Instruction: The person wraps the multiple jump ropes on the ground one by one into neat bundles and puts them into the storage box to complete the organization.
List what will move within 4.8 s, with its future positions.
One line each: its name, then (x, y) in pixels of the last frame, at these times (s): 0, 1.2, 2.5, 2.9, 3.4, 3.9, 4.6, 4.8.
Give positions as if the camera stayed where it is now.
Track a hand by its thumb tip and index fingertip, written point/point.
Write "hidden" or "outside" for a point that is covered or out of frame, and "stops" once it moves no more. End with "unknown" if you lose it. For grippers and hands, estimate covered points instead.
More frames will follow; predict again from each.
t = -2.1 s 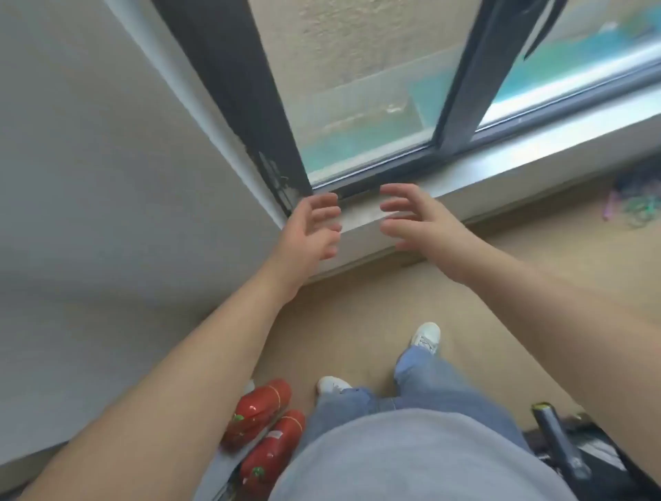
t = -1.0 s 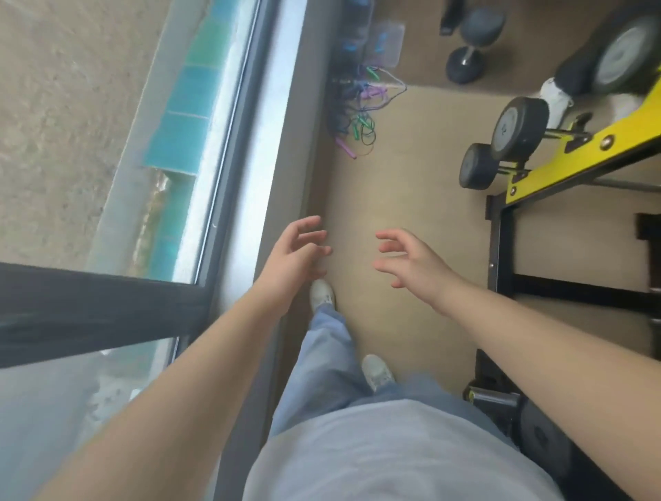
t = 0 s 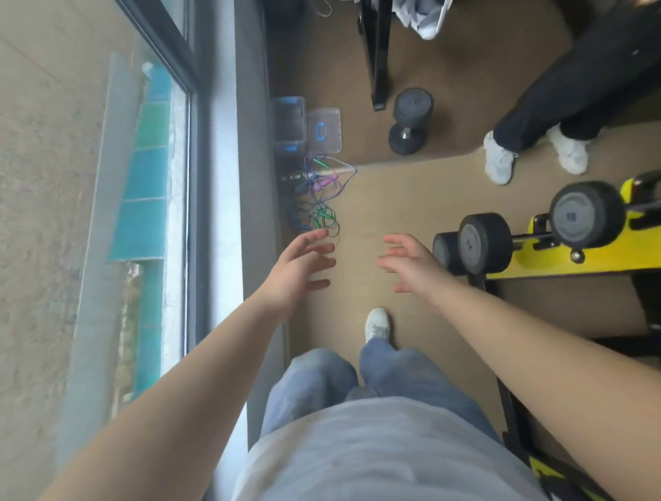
left hand: (325, 261)/(330, 234) (329, 23)/(334, 23) outside outside outside outside (315, 65)/(309, 70) (319, 93)/(314, 96)
right hand: (378, 256)/(381, 235) (377, 21)/(383, 18) outside outside outside outside (317, 57)/(310, 65) (320, 81)/(314, 88)

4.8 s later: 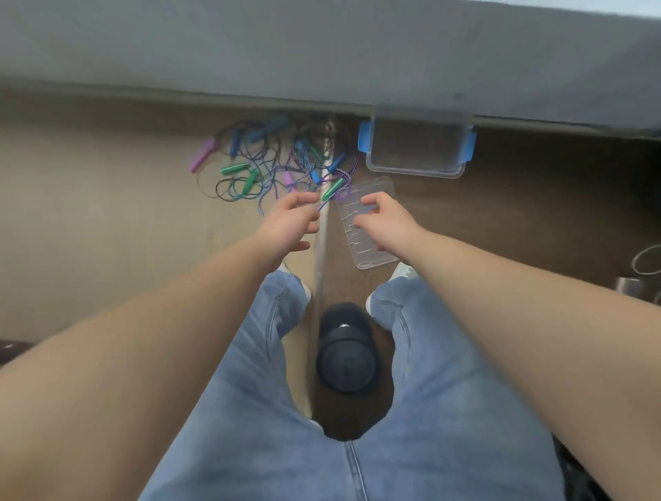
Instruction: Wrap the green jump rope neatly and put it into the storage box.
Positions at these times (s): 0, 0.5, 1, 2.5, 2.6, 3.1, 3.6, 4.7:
green jump rope: (241, 180) (241, 180) (241, 180) (241, 180) (246, 178) (262, 186) (292, 190) (294, 221)
left hand: (312, 207)/(318, 195) (330, 195)/(333, 186) (326, 171)/(326, 157) (317, 190)/(320, 176) (323, 192)/(320, 193) (320, 203)/(314, 205) (296, 200)/(295, 179) (286, 217)/(284, 209)
right hand: (354, 216)/(360, 199) (337, 195)/(341, 184) (334, 170)/(336, 152) (324, 175)/(331, 188) (326, 170)/(327, 177) (354, 206)/(359, 192) (352, 191)/(364, 198) (305, 200)/(310, 192)

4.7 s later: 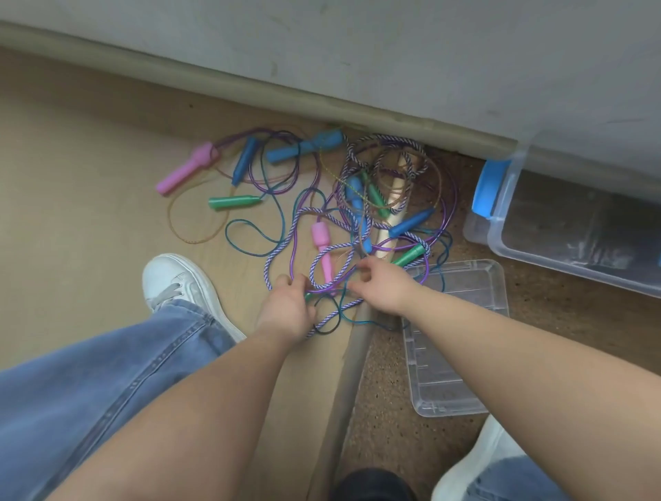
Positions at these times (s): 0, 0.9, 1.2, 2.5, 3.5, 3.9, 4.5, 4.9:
green jump rope: (313, 296) (282, 219) (258, 209) (431, 256) (512, 304) (460, 332) (528, 268) (432, 343)
left hand: (308, 302)/(305, 285) (280, 221)/(282, 206) (247, 207)/(244, 180) (494, 270)/(505, 312) outside/(582, 491) outside (627, 480)/(553, 465) outside/(508, 481)
right hand: (349, 282)/(357, 265) (342, 199)/(343, 204) (296, 206)/(296, 171) (462, 359)/(453, 369) (628, 451)/(644, 447) outside (655, 430)/outside outside

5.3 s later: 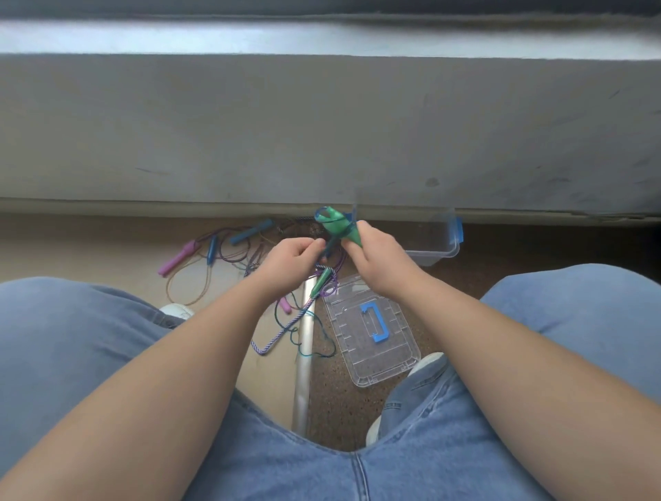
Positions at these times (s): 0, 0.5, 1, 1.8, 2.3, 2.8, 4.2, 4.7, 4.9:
green jump rope: (338, 225) (327, 288) (333, 237) (318, 271) (334, 236) (341, 222) (323, 248) (352, 232) (340, 266)
left hand: (324, 238)/(326, 262) (348, 267)/(322, 272) (314, 233)/(321, 250) (341, 238)/(319, 259) (315, 208)/(324, 218) (329, 215)/(339, 226) (322, 214)/(318, 235) (333, 250)/(332, 258) (341, 246)/(335, 252)
right hand: (344, 239)/(352, 246) (338, 288)/(339, 288) (337, 248)/(341, 253) (326, 279)/(337, 283) (335, 248)/(335, 256) (340, 239)/(337, 245) (332, 257)/(325, 238) (360, 240)/(359, 223) (352, 268)/(342, 253)

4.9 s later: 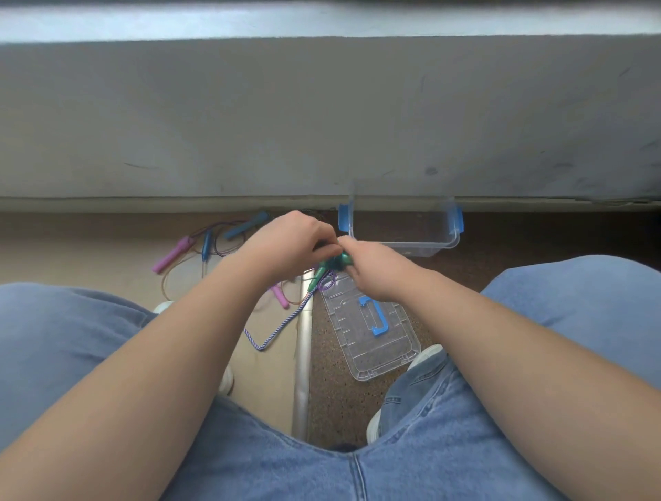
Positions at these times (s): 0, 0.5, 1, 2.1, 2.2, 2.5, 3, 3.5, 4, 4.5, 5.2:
green jump rope: (335, 262) (320, 231) (347, 240) (342, 257) (325, 276) (315, 267) (348, 217) (341, 235) (334, 244) (343, 224) (339, 226)
left hand: (336, 243)/(329, 248) (309, 240)/(315, 243) (349, 249)/(326, 263) (342, 242)/(313, 256) (343, 246)/(314, 251) (327, 234)/(315, 258) (322, 235)/(337, 247) (331, 229)/(337, 222) (332, 215)/(336, 232) (309, 202)/(324, 212) (330, 222)/(326, 217)
right hand: (348, 265)/(337, 248) (327, 247)/(322, 219) (355, 250)/(357, 235) (346, 261)/(342, 245) (338, 278)/(338, 274) (328, 282)/(317, 278) (350, 231)/(345, 221) (343, 244)/(339, 226) (341, 255)/(337, 229) (339, 229)/(341, 210) (334, 235)/(338, 208)

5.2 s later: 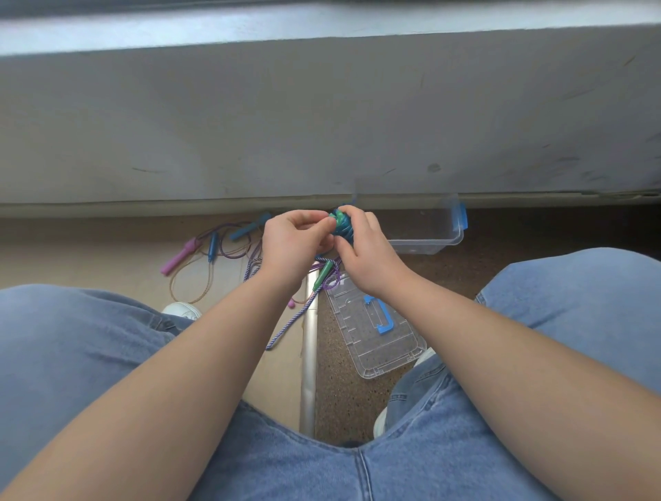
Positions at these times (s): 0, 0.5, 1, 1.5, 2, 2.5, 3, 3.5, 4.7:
green jump rope: (341, 224) (339, 224) (340, 225) (337, 226) (343, 220) (339, 218) (329, 251) (340, 257) (369, 232)
left hand: (332, 220)/(328, 216) (329, 219)/(329, 212) (326, 216)/(324, 206) (321, 212)/(324, 215) (325, 226)/(334, 212) (327, 214)/(327, 199) (313, 216)/(315, 231) (323, 218)/(327, 225) (339, 220)/(342, 212)
right hand: (336, 233)/(340, 206) (334, 237)/(333, 207) (336, 238)/(336, 207) (333, 240)/(332, 209) (340, 233)/(341, 200) (343, 237)/(344, 194) (341, 262)/(328, 234) (336, 265)/(337, 238) (375, 209)/(378, 196)

